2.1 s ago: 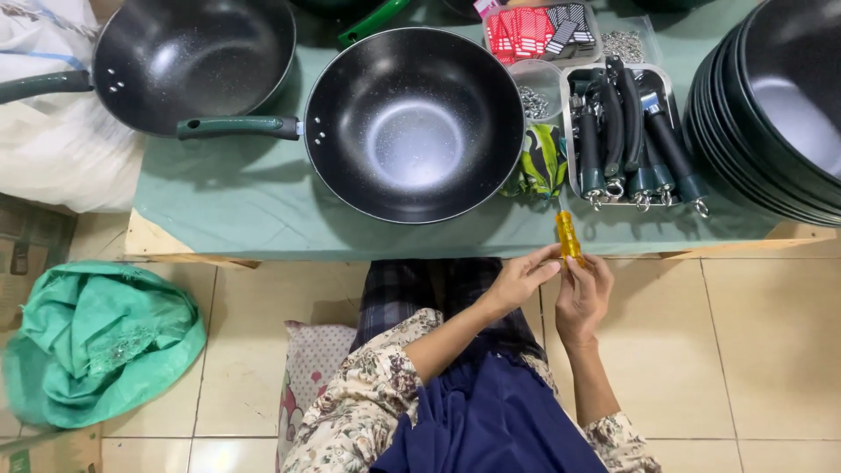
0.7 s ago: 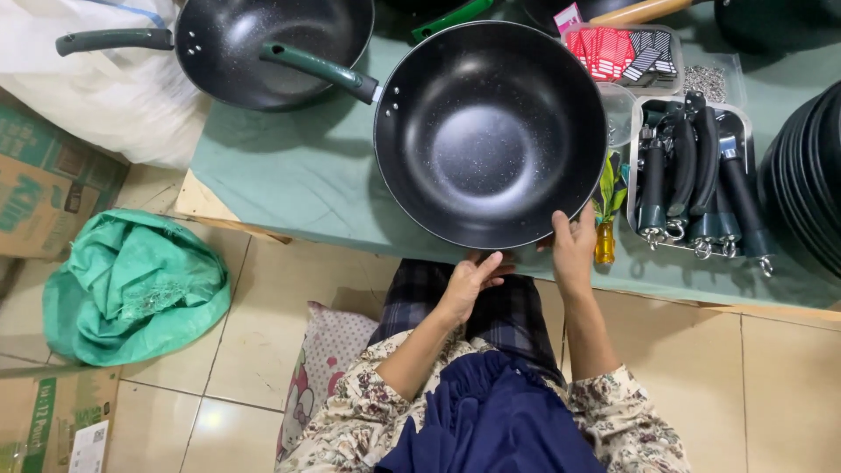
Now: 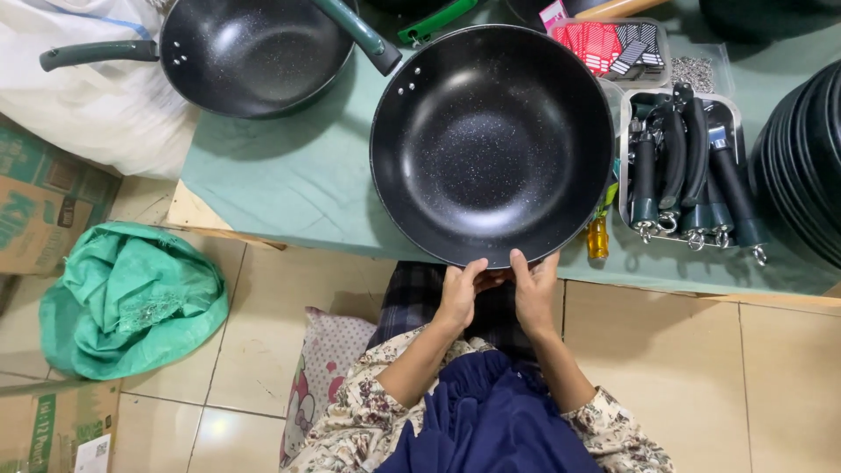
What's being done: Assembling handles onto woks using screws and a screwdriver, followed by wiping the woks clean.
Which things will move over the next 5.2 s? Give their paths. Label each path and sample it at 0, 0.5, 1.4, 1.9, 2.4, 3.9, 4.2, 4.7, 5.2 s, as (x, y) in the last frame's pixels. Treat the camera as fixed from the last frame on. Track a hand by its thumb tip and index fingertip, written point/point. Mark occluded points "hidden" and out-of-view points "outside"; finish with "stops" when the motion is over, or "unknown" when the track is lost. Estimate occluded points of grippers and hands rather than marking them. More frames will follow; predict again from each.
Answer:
black wok with green handle: (491, 146) (500, 164) (471, 192) (464, 179) (447, 159) (443, 119) (445, 116) (450, 110) (450, 110)
left hand: (488, 260)/(493, 261) (454, 268)/(457, 262) (372, 235)/(377, 239) (436, 274)/(419, 260) (399, 237)/(396, 236) (340, 152)/(345, 149) (385, 158)/(360, 132) (566, 126)/(575, 114) (592, 110)/(597, 99)
right hand: (519, 251)/(550, 227) (551, 233)/(556, 231) (540, 275)/(549, 250) (500, 274)/(521, 248) (497, 239)/(495, 243) (559, 181)/(561, 141) (560, 186)/(562, 151) (646, 114)/(639, 97) (639, 81)/(638, 69)

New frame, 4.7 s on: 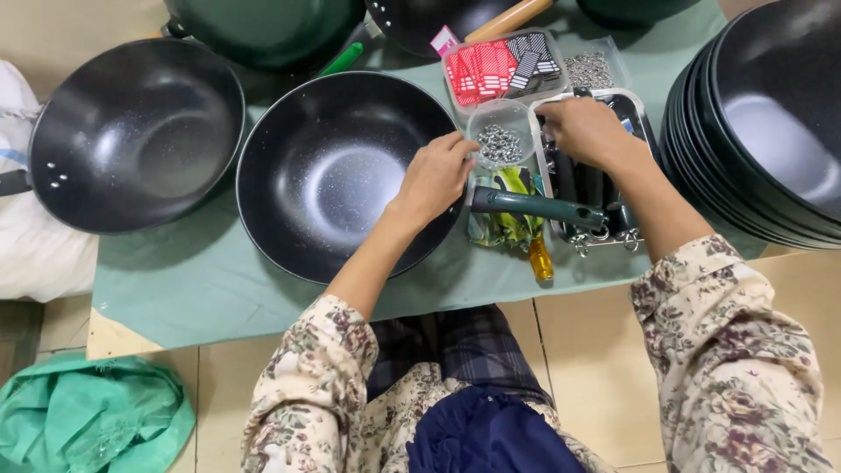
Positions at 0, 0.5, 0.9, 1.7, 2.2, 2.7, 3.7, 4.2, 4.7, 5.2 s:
black wok with green handle: (352, 177) (352, 177) (352, 177) (352, 177) (352, 177) (352, 177) (352, 177) (358, 174) (353, 184) (351, 207)
black-and-white hang tag: hidden hidden hidden hidden (534, 73) (540, 80) (528, 106) (495, 183) (480, 243) (464, 318)
small metal ball chain: hidden hidden hidden hidden hidden hidden (595, 46) (539, 188) (523, 241) (479, 297)
left hand: (473, 160)/(479, 146) (498, 130)/(500, 118) (489, 135)/(495, 129) (498, 120)/(497, 101) (533, 86)/(524, 91) (539, 91)/(531, 98) (527, 113)/(526, 118) (494, 186)/(494, 185) (479, 247)/(481, 246) (459, 320)/(454, 280)
right hand: (547, 128)/(537, 112) (536, 91)/(532, 78) (529, 87)/(524, 86) (526, 70)/(527, 76) (586, 49)/(575, 47) (584, 89)/(582, 86) (610, 34)/(601, 42) (545, 184)/(542, 185) (537, 239)/(532, 238) (490, 292)/(485, 286)

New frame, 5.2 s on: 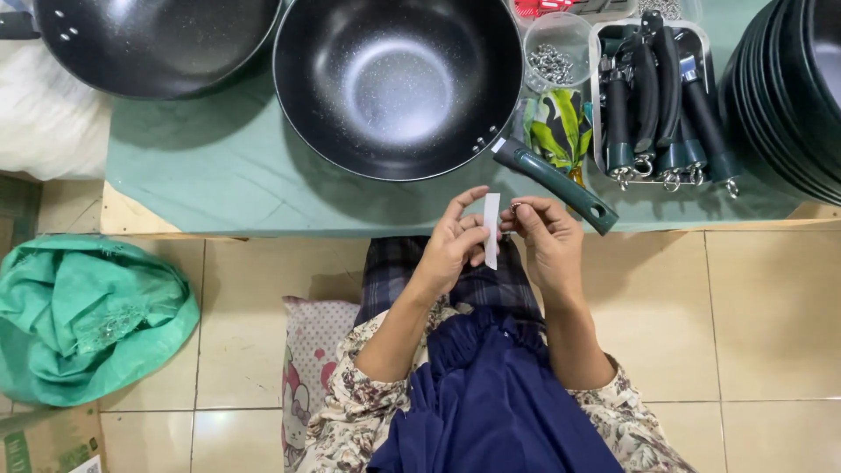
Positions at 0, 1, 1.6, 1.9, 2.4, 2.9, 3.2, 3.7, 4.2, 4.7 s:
black-and-white hang tag: (491, 230) (466, 225) (476, 232) (475, 243) (479, 256) (486, 251) (489, 260) (490, 255) (492, 241) (502, 232)
small metal ball chain: (510, 212) (508, 226) (516, 232) (511, 231) (500, 229) (497, 232) (495, 234) (492, 237) (498, 242) (498, 234)
left hand: (487, 230)/(486, 191) (458, 220)/(445, 210) (470, 235)/(463, 213) (487, 247)/(488, 238) (484, 244)/(484, 228) (492, 242)/(490, 225) (490, 242)/(495, 226) (487, 241)/(488, 233) (487, 243)/(489, 238) (496, 235)/(494, 232)
right hand: (523, 207)/(517, 201) (504, 223)/(506, 218) (514, 234)/(513, 230) (494, 237)/(493, 233) (503, 230)/(506, 226) (495, 235)/(498, 233) (498, 233)/(502, 232) (494, 239)/(494, 234) (486, 244)/(492, 228) (507, 233)/(505, 234)

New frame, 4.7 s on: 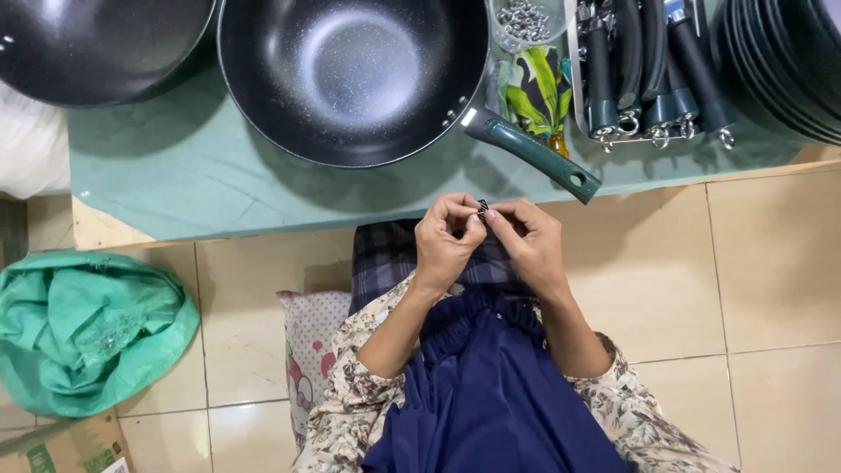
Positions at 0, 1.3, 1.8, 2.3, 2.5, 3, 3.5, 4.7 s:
black-and-white hang tag: (482, 210) (544, 198) (539, 209) hidden hidden hidden hidden hidden
small metal ball chain: (478, 213) (545, 197) (544, 195) (542, 193) (542, 192) (524, 193) hidden (559, 193)
left hand: (477, 214)/(474, 211) (541, 195)/(549, 188) (561, 191)/(574, 182) (551, 185)/(565, 175) (538, 182)/(550, 174) (518, 182)/(527, 175) (520, 184)/(527, 178) (546, 192)/(561, 185)
right hand: (487, 211)/(485, 212) (570, 199)/(565, 202) (603, 195)/(567, 190) (579, 192)/(562, 198) (549, 198)/(538, 191) (515, 203)/(511, 198) (517, 209)/(519, 193) (561, 195)/(567, 176)

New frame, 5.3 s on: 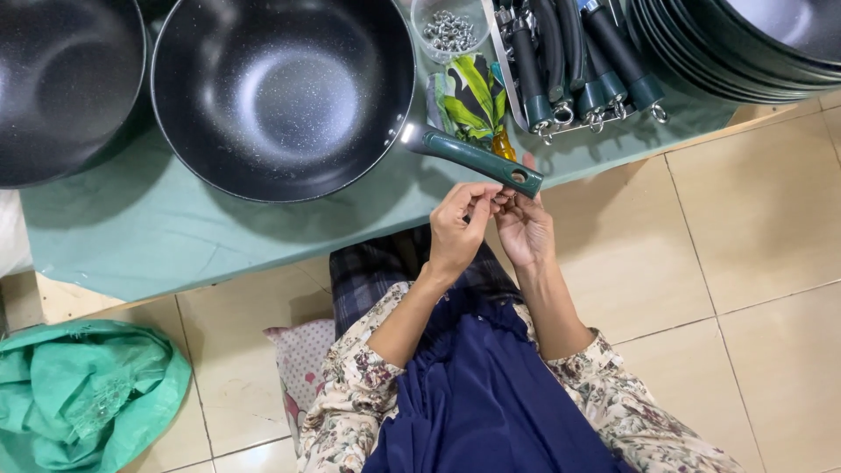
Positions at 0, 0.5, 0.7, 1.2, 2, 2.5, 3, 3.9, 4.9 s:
left hand: (486, 193)/(498, 187) (495, 198)/(499, 185) (501, 202)/(500, 190) (497, 200)/(500, 191) (503, 188)/(511, 175) (499, 188)/(509, 176) (497, 190)/(515, 185) stops
right hand: (515, 194)/(527, 163) (511, 194)/(540, 159) (506, 198)/(541, 163) (503, 202)/(506, 200) (509, 184)/(513, 178) (510, 203)/(511, 183) (520, 212)/(500, 176) (519, 203)/(515, 191) (522, 203)/(518, 198)

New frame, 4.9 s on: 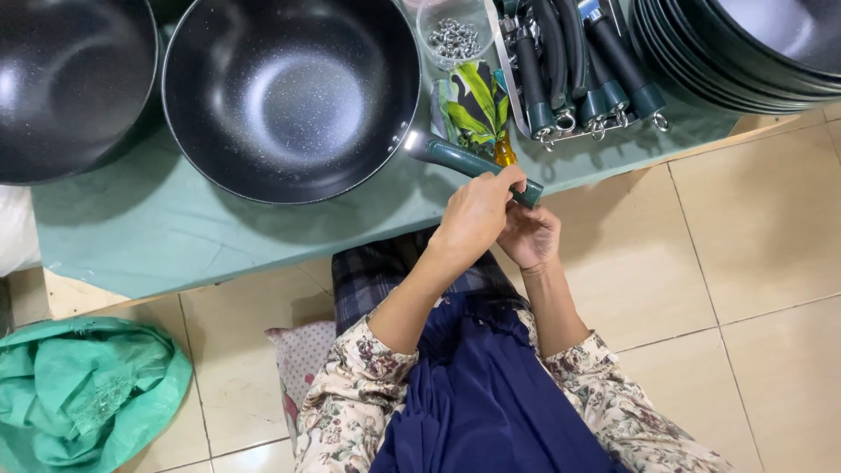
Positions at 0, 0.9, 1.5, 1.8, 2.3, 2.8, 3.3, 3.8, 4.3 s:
left hand: (507, 195)/(520, 193) (507, 192)/(519, 191) (495, 193)/(507, 178) (507, 192)/(529, 176) (502, 190)/(536, 161) (505, 197)/(504, 153) (511, 201)/(514, 188) (506, 193)/(502, 189) (503, 194)/(501, 189)
right hand: (527, 210)/(524, 204) (516, 194)/(525, 182) (518, 193)/(521, 186) (516, 190)/(519, 186) (517, 190)/(518, 189) (516, 190)/(514, 188) (526, 192)/(520, 192) (532, 184)/(525, 183) (515, 187)/(511, 178)

